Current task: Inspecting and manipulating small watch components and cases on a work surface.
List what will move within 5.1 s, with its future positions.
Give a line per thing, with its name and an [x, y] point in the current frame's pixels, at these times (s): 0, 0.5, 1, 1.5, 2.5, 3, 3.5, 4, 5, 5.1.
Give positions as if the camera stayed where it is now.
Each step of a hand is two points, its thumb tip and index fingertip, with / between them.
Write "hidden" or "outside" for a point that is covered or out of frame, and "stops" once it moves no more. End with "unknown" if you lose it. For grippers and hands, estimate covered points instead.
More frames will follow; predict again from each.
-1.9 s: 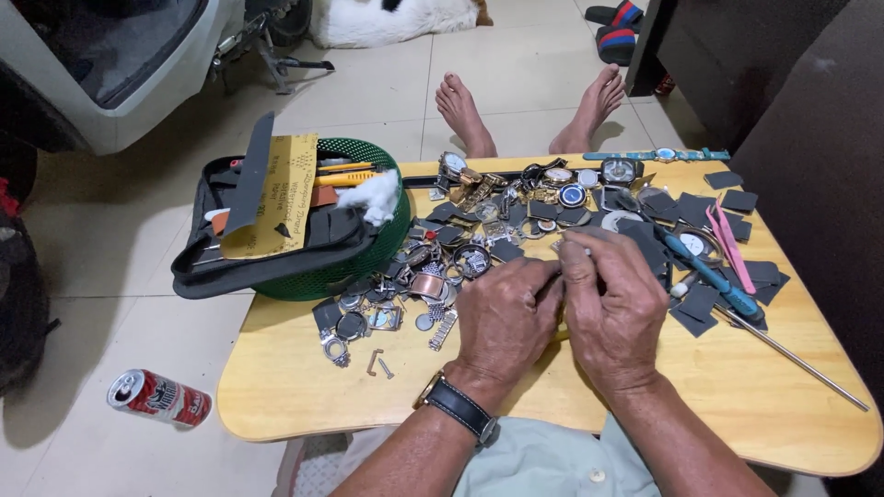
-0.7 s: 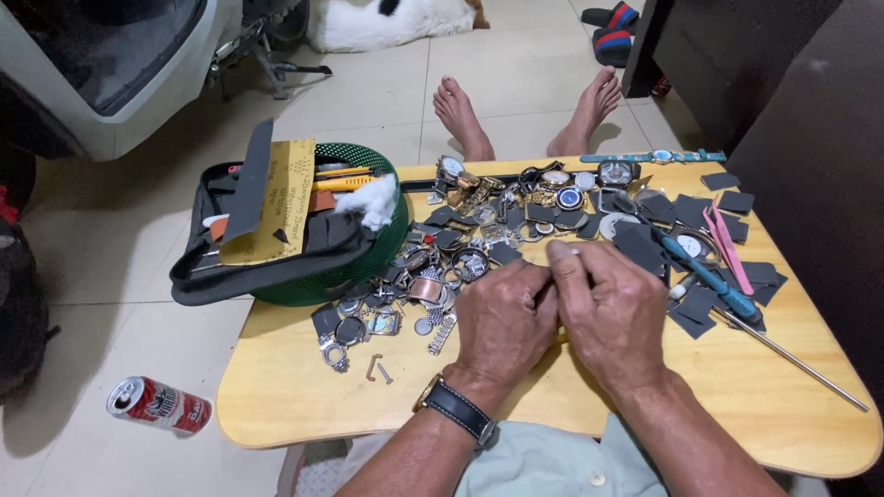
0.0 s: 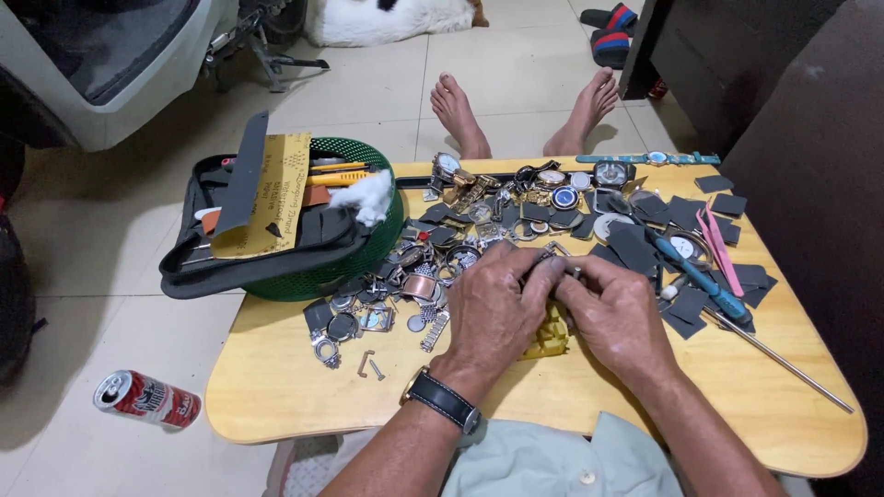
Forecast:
metal link watch band: [555, 258] [552, 255] [552, 263] [533, 268] [547, 275] [560, 274] [561, 281] stops
thin metal pin punch: hidden hidden hidden [622, 258] [611, 247] [610, 255] [595, 261] [595, 262] [603, 247] [598, 243]
left hand: [553, 261]/[551, 258] [537, 259]/[547, 251] [540, 272]/[552, 257] [524, 268]/[532, 259] [552, 281]/[548, 276] [564, 274]/[565, 269] [570, 286]/[572, 280] [571, 287]/[570, 283] stops
right hand: [562, 289]/[551, 271] [570, 274]/[562, 265] [593, 277]/[583, 250] [606, 249]/[624, 241] [601, 244]/[612, 239] [629, 234]/[640, 239] [616, 242]/[625, 240] [614, 241]/[625, 241] [594, 235]/[624, 230] [582, 235]/[611, 229]

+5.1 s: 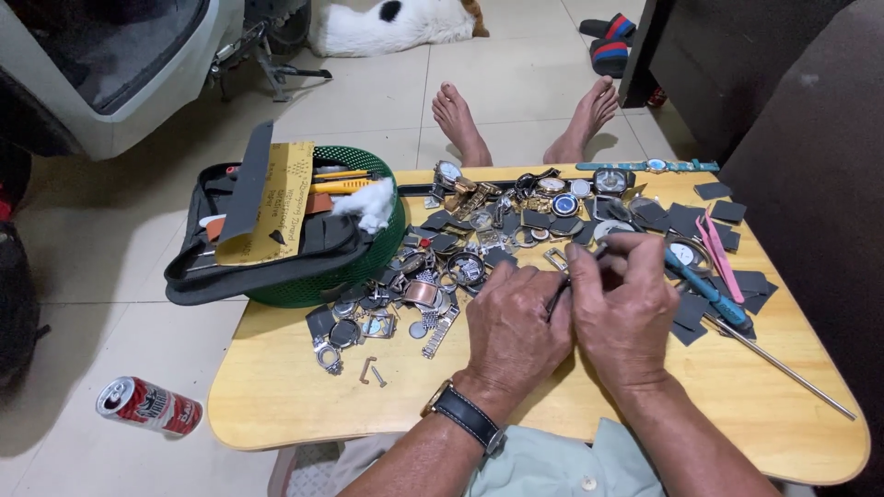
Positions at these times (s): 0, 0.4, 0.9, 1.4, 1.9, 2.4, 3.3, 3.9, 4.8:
metal link watch band: [558, 293] [553, 291] [544, 284] [531, 298] [542, 294] stops
thin metal pin punch: [598, 251] [586, 244] [582, 238] hidden hidden hidden hidden hidden [580, 266]
left hand: [566, 290]/[566, 291] [565, 287]/[563, 293] [548, 276]/[552, 276] [541, 289]/[538, 291] [546, 297]/[541, 292] [547, 289]/[543, 284] stops
right hand: [582, 243]/[611, 237] [564, 241]/[591, 236] [562, 235]/[578, 249] [537, 253]/[555, 269] [566, 254]/[561, 273] [562, 254]/[562, 264] [566, 252]/[567, 261] [572, 250]/[571, 260] [573, 262]/[581, 247]

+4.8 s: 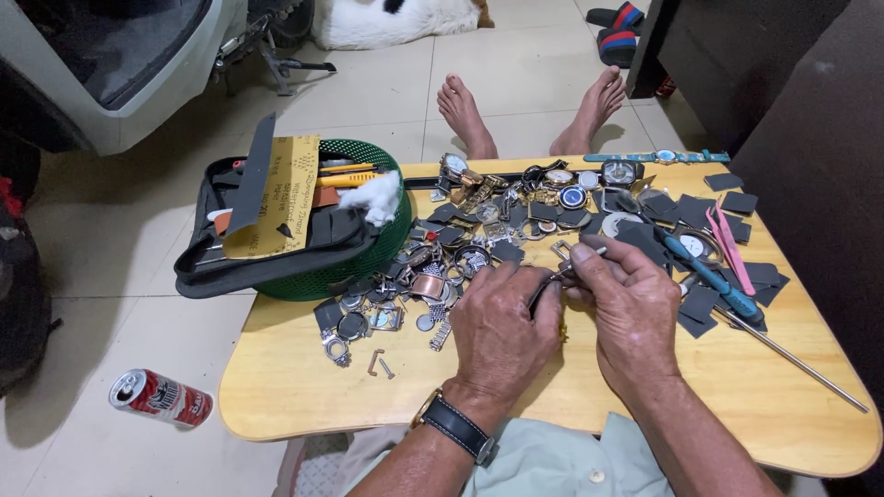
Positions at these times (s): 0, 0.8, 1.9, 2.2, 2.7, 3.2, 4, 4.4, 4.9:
thin metal pin punch: [587, 258] [590, 257] [589, 259] [589, 259] [589, 259] [590, 258] [581, 254] [573, 259] [559, 264]
right hand: [580, 254]/[588, 239] [587, 250]/[594, 234] [585, 252]/[594, 235] [584, 252]/[594, 238] [583, 252]/[592, 239] [583, 252]/[592, 240] [570, 250]/[578, 234] [553, 254]/[565, 248] [679, 230]/[685, 225]

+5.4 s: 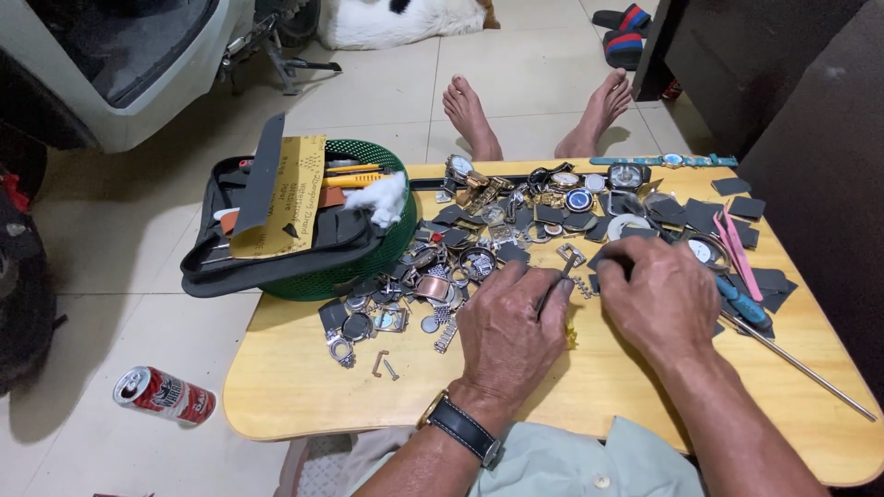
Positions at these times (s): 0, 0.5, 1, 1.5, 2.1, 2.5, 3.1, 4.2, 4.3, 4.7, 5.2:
small hammer with metal handle: [782, 355] [782, 355] [710, 315] [719, 284] [699, 258] [634, 290] [639, 297] [653, 288] [648, 287] [647, 288] [654, 290]
metal link watch band: [548, 293] [547, 289] [546, 291] [547, 292] [549, 294] [550, 293] [551, 293] [554, 270] [552, 269] [552, 268] [559, 270]
thin metal pin punch: [569, 265] [564, 263] [564, 262] [565, 264] [571, 267] [572, 267] [572, 268] [574, 246] stops
yellow plastic band holder block: [570, 335] [570, 335] [570, 335] [570, 335] [570, 335] [570, 335] [570, 335] [569, 309] stops
left hand: [563, 285]/[558, 285] [561, 285]/[555, 283] [561, 285]/[555, 283] [560, 286]/[557, 283] [564, 288]/[562, 284] [565, 289]/[563, 282] [565, 289]/[562, 280] [563, 269]/[563, 256] [561, 267]/[562, 255] [561, 267]/[561, 256] [570, 267]/[568, 254]
right hand: [612, 263]/[610, 257] [729, 299]/[732, 275] [707, 333]/[711, 277] [693, 279]/[702, 260] [668, 228]/[680, 204] [610, 291]/[606, 288] [620, 297]/[620, 303] [633, 288]/[628, 289] [628, 289]/[626, 284] [625, 291]/[620, 282] [634, 289]/[634, 280]

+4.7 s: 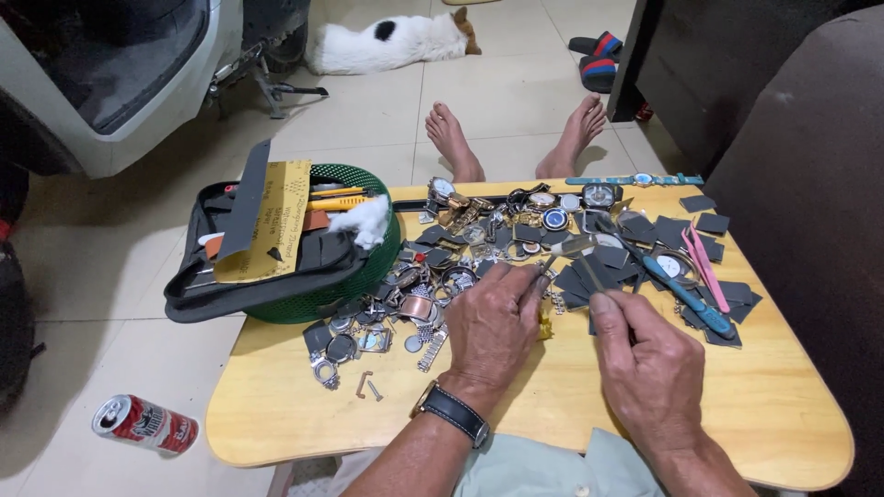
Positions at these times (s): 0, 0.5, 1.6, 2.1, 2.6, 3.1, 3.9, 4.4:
small hammer with metal handle: [610, 304] [617, 306] [622, 300] [616, 300] [615, 309] [658, 369] stops
thin metal pin punch: [548, 262] [553, 264] [557, 264] [557, 264] [554, 264] [543, 261] [568, 240] [583, 227]
left hand: [539, 284]/[539, 274] [547, 285]/[545, 272] [546, 287]/[547, 272] [546, 288]/[547, 275] [548, 286]/[547, 277] [550, 276]/[547, 273] [544, 292]/[539, 301] [547, 293]/[547, 287]
right hand: [599, 307]/[595, 298] [607, 305]/[607, 297] [615, 305]/[613, 302] [611, 300]/[612, 298] [624, 317]/[625, 307] [556, 296]/[554, 292] [544, 268]/[561, 271] [582, 238]/[575, 245]

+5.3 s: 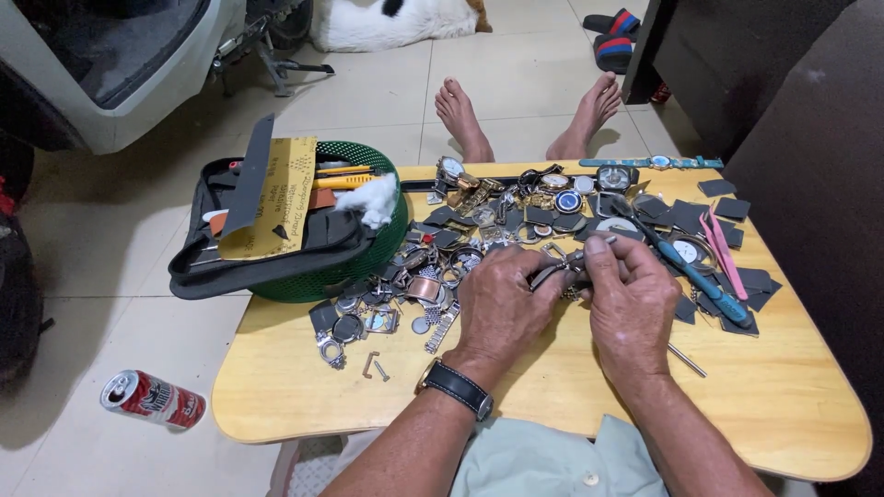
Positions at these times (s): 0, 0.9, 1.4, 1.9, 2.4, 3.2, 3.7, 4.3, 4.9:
small hammer with metal handle: [675, 351] [675, 351] [675, 351] [675, 351] [675, 351] [675, 351] [675, 351] [675, 351] [612, 293]
thin metal pin punch: [602, 244] [586, 253] [585, 254] [585, 252] [585, 254] [590, 244] [570, 236] [568, 241] [566, 245]
right hand: [599, 243]/[596, 238] [602, 244]/[599, 242] [602, 240]/[597, 242] [603, 240]/[599, 242] [601, 240]/[598, 242] [576, 236]/[591, 247] [555, 234]/[569, 244] [552, 232]/[567, 243] [603, 291]/[608, 287]

